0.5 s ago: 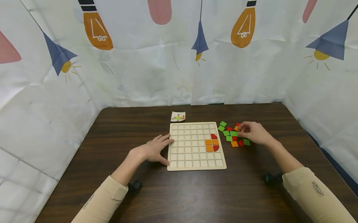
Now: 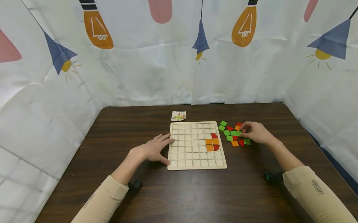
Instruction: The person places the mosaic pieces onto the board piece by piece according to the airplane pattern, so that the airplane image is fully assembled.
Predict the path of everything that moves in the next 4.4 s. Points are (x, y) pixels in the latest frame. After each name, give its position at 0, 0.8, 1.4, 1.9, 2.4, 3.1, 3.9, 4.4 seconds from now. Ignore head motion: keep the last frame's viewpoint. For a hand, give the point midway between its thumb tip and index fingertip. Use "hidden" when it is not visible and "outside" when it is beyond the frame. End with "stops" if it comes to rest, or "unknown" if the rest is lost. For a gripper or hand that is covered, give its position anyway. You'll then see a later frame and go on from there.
green square mosaic tile: (239, 133) (241, 134) (241, 133) (236, 131) (226, 132) (218, 135) (207, 139) (203, 141)
right hand: (237, 134) (238, 135) (238, 135) (232, 133) (223, 134) (214, 138) (203, 141) (199, 143)

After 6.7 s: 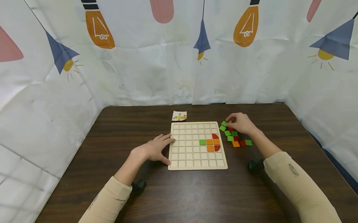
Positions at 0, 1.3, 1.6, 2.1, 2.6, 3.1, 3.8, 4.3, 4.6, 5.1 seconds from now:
green square mosaic tile: (224, 123) (224, 123) (224, 123) (226, 121) (225, 123) (221, 126) (214, 132) (210, 138) (208, 141) (204, 146)
right hand: (222, 124) (222, 124) (222, 124) (223, 123) (222, 124) (218, 128) (211, 135) (207, 140) (205, 143) (200, 148)

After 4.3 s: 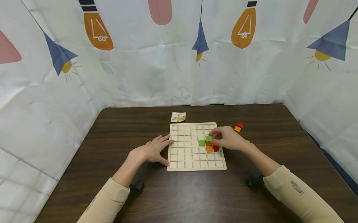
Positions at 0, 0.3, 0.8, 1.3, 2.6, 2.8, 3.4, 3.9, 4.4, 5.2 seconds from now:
green square mosaic tile: (209, 139) (207, 141) (203, 147) stops
right hand: (205, 140) (203, 143) (199, 149) (198, 151) (215, 137) (219, 135) (224, 134) stops

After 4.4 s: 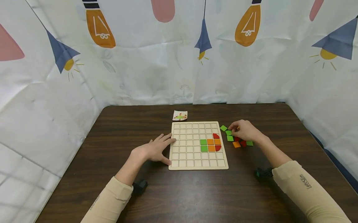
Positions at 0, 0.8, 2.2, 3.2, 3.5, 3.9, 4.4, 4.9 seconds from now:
green square mosaic tile: (228, 133) (228, 134) (213, 134) (205, 138) (203, 139) (200, 140) (198, 141) (197, 141)
right hand: (226, 133) (226, 135) (211, 135) (201, 140) (199, 140) (197, 141) (194, 143) (192, 144)

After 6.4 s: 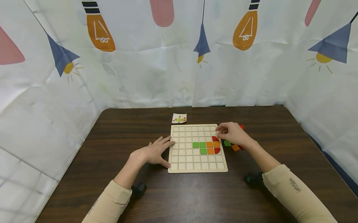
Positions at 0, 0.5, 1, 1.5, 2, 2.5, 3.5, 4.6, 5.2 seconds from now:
green square mosaic tile: (223, 130) (223, 130) (222, 130) (222, 131) (224, 131) (223, 131) (216, 134) (201, 144) (197, 149)
right hand: (212, 135) (218, 132) (218, 132) (220, 133) (220, 132) (221, 133) (213, 136) (197, 147) (193, 152)

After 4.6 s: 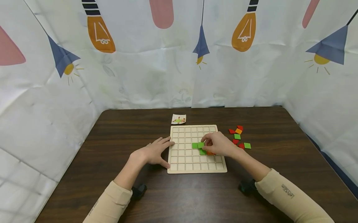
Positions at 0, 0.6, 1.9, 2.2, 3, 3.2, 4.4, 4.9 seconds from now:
green square mosaic tile: (201, 145) (196, 149) stops
right hand: (197, 147) (192, 152) (197, 152) (205, 150) (231, 139) (234, 138) (236, 140) (235, 137)

